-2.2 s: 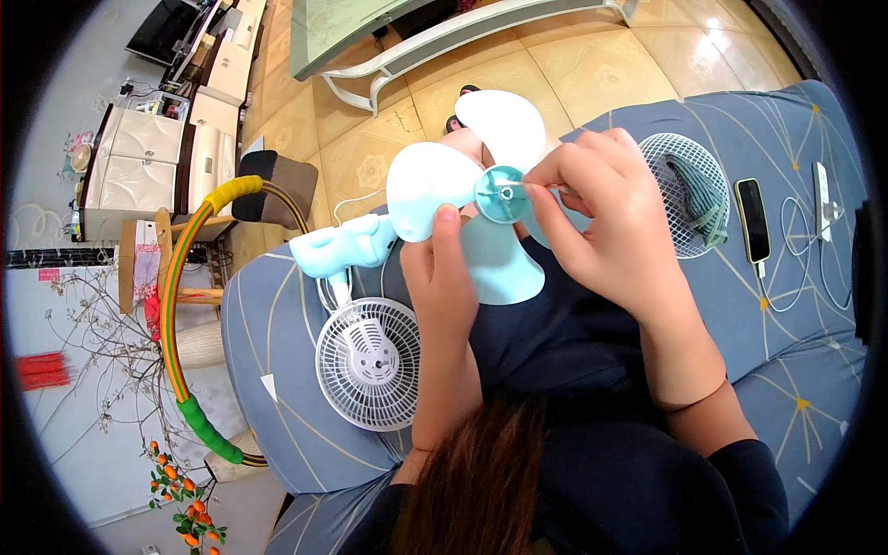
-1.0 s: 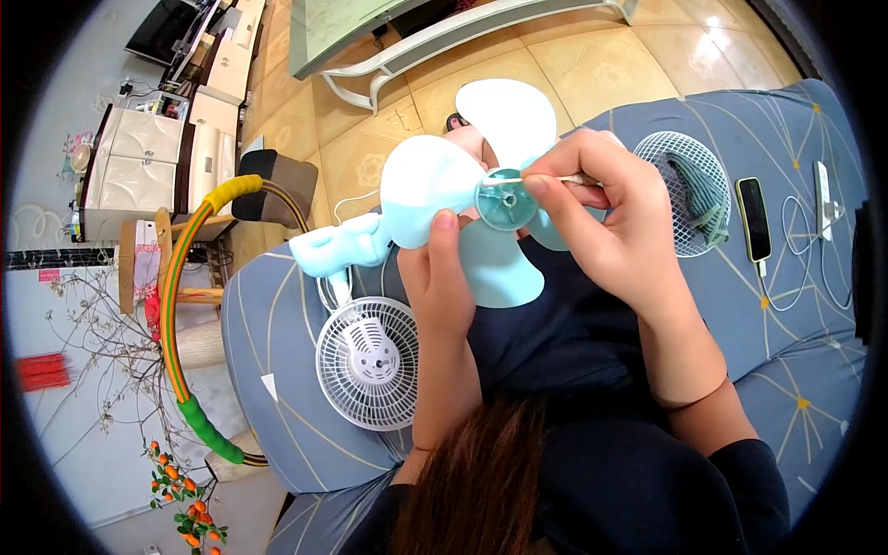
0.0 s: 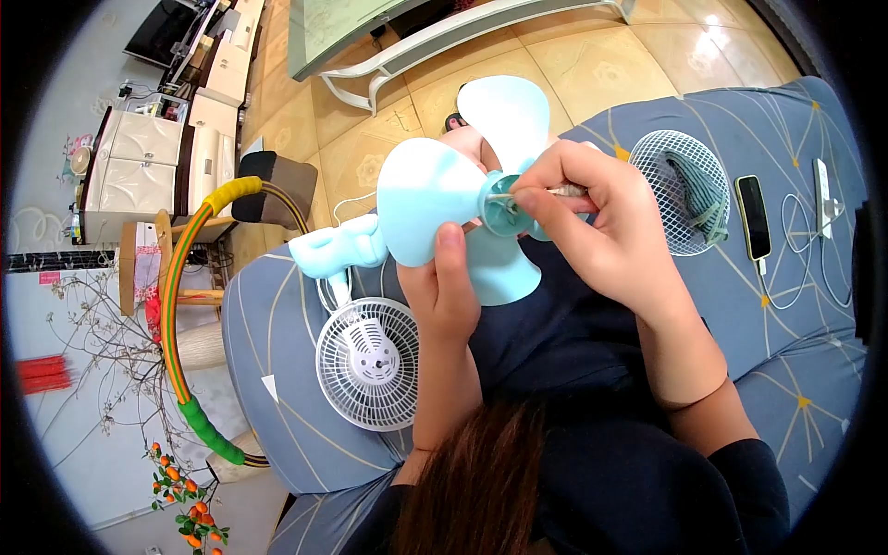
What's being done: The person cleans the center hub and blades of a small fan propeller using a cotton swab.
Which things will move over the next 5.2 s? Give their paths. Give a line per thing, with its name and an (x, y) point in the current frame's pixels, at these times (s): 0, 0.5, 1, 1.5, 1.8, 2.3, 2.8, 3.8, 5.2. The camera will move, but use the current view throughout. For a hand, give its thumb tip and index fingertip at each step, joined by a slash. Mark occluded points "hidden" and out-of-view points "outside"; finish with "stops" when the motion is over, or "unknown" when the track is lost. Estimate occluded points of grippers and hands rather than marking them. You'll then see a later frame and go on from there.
light blue fan propeller: (505, 204) (506, 201) (504, 202) (506, 201) (508, 199) (506, 204) (507, 205) (523, 196) (527, 194)
cotton swab: (527, 196) (529, 184) (528, 189) (525, 185) (528, 184) (525, 192) (528, 186) (545, 183) (541, 181)
left hand: (441, 228)/(455, 178) (446, 219)/(469, 179) (448, 223)/(470, 186) (447, 218)/(470, 183) (445, 217)/(462, 186) (450, 224)/(474, 193) (445, 223)/(471, 190) (467, 205)/(498, 198) (476, 201)/(506, 206)
right hand: (534, 197)/(536, 199) (538, 185)/(540, 190) (526, 196)/(531, 198) (530, 190)/(534, 193) (527, 189)/(532, 188) (527, 192)/(532, 195) (532, 182)/(536, 190) stops

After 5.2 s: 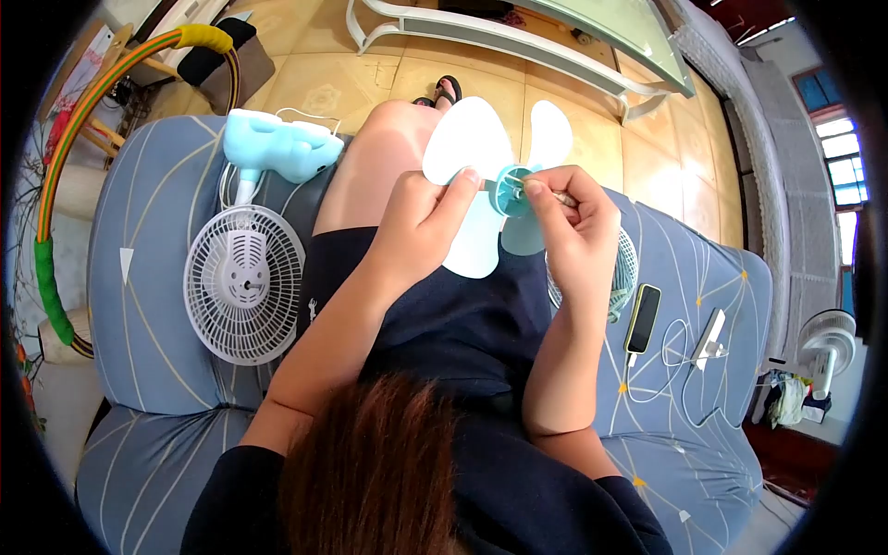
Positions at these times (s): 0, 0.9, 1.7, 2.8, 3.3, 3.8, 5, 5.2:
cotton swab: (537, 189) (578, 185) (559, 189) (557, 186) (556, 187) (551, 185) (577, 189) (562, 192)
left hand: (468, 171)/(483, 192) (465, 159)/(495, 171) (471, 179)/(479, 163) (465, 176)/(481, 164) (468, 172)/(489, 181) (472, 171)/(495, 188) (473, 161)/(500, 159) (472, 171)/(496, 162)
right hand: (529, 183)/(526, 186) (586, 186)/(586, 191) (566, 197)/(571, 203) (556, 193)/(565, 201) (556, 193)/(563, 201) (546, 194)/(555, 201) (578, 193)/(585, 201) (560, 197)/(569, 202)

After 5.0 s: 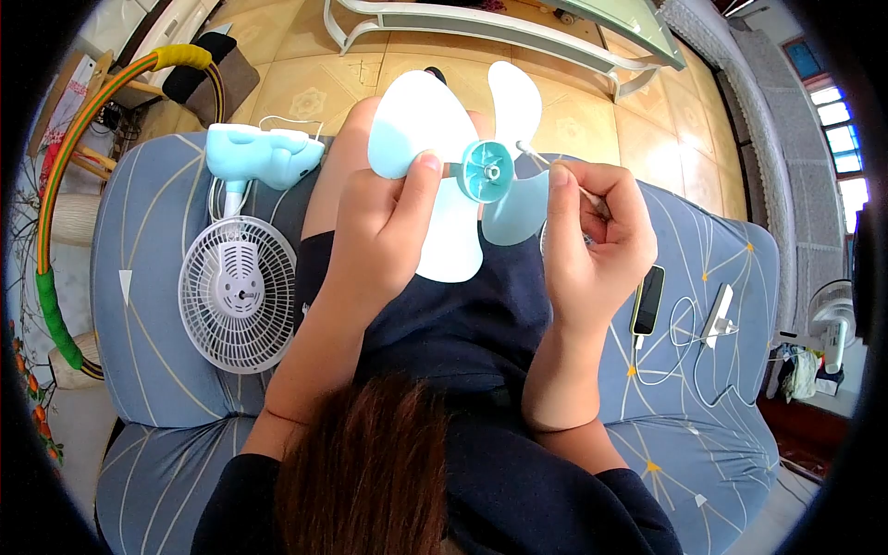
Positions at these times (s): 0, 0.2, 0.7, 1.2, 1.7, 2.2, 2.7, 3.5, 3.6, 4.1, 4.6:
light blue fan propeller: (486, 171) (487, 171) (487, 168) (488, 168) (487, 171) (496, 183) (495, 182) (484, 180) (484, 181) (486, 179) (492, 193)
cotton swab: (552, 168) (537, 173) (542, 173) (545, 174) (548, 174) (517, 175) (510, 174) (495, 178) (496, 177) (498, 177) (517, 187)
left hand: (435, 150)/(467, 145) (435, 161)/(463, 149) (441, 172)/(455, 161) (440, 175)/(446, 171) (435, 150)/(429, 110) (449, 173)/(461, 179) (458, 176)/(459, 189) (445, 160)/(459, 180) (445, 167)/(461, 183) (451, 162)/(464, 171) (438, 156)/(458, 138)
right hand: (554, 172)/(563, 180) (536, 178)/(547, 183) (537, 181)/(550, 188) (533, 182)/(550, 191) (543, 185)/(556, 192) (514, 185)/(529, 189) (515, 182)/(526, 188) (506, 181)/(516, 184) (507, 182)/(516, 184) (509, 178)/(518, 184) (525, 187)/(530, 199)

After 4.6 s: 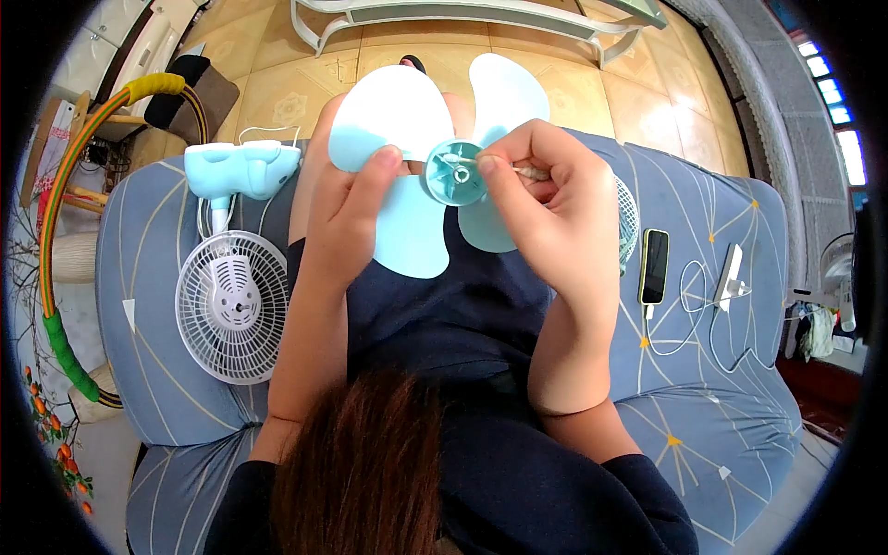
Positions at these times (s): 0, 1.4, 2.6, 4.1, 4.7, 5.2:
light blue fan propeller: (455, 173) (453, 174) (455, 165) (439, 147) (431, 143) (430, 143)
cotton swab: (479, 164) (486, 157) (491, 146) (437, 160) (432, 158) (429, 151)
left hand: (389, 144)/(412, 121) (384, 148)/(391, 104) (388, 144)/(400, 106) (378, 146)/(406, 144) (371, 141)/(389, 155) (373, 137)/(396, 150)
right hand: (487, 162)/(495, 174) (490, 159)/(489, 164) (497, 146)/(497, 149) (443, 169)/(453, 175) stops

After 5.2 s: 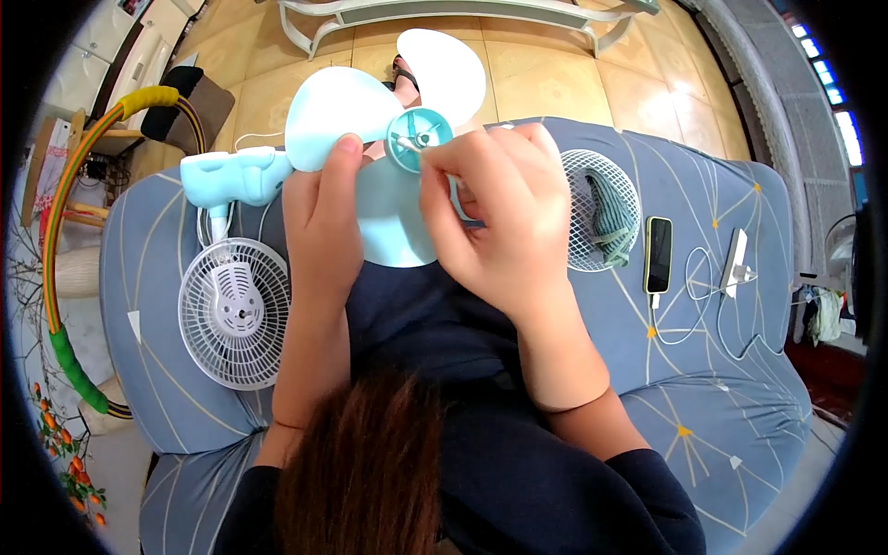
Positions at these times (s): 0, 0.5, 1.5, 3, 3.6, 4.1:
light blue fan propeller: (418, 140) (418, 138) (421, 139) (420, 137) (403, 129) (413, 136)
cotton swab: (415, 148) (415, 140) (417, 138) (415, 147) (442, 160) (441, 171)
left hand: (359, 138)/(384, 149) (342, 132)/(393, 131) (336, 141)/(388, 141) (354, 148)/(368, 132) (332, 147)/(367, 134) (353, 150)/(359, 133)
right hand: (435, 170)/(439, 169) (435, 160)/(441, 162) (440, 161)/(438, 160) (429, 168)/(429, 170) (460, 168)/(468, 174) (462, 175)/(466, 174)

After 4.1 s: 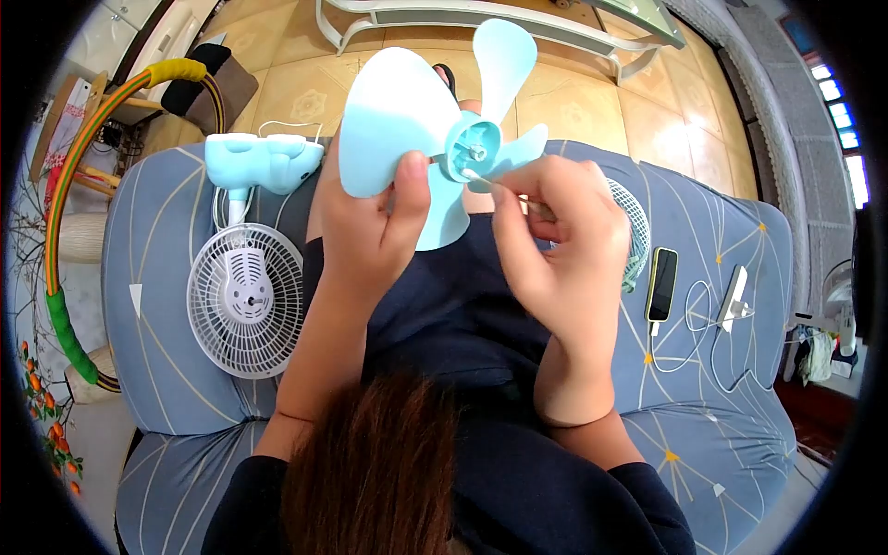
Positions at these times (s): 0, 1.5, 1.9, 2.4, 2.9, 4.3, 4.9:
light blue fan propeller: (470, 148) (471, 155) (468, 154) (462, 154) (465, 153) (490, 127) (494, 132)
cotton swab: (493, 186) (485, 203) (482, 191) (475, 194) (476, 190) (526, 163) (536, 155)
left hand: (412, 153)/(416, 137) (397, 159)/(425, 106) (393, 163)/(427, 120) (379, 163)/(412, 118) (383, 160)/(421, 116) (401, 152)/(433, 108) (419, 193)/(444, 111)
right hand: (511, 192)/(516, 192) (501, 224)/(510, 226) (495, 198)/(502, 203) (490, 207)/(490, 207) (486, 201)/(488, 208) (531, 175)/(537, 168) (542, 162)/(548, 155)

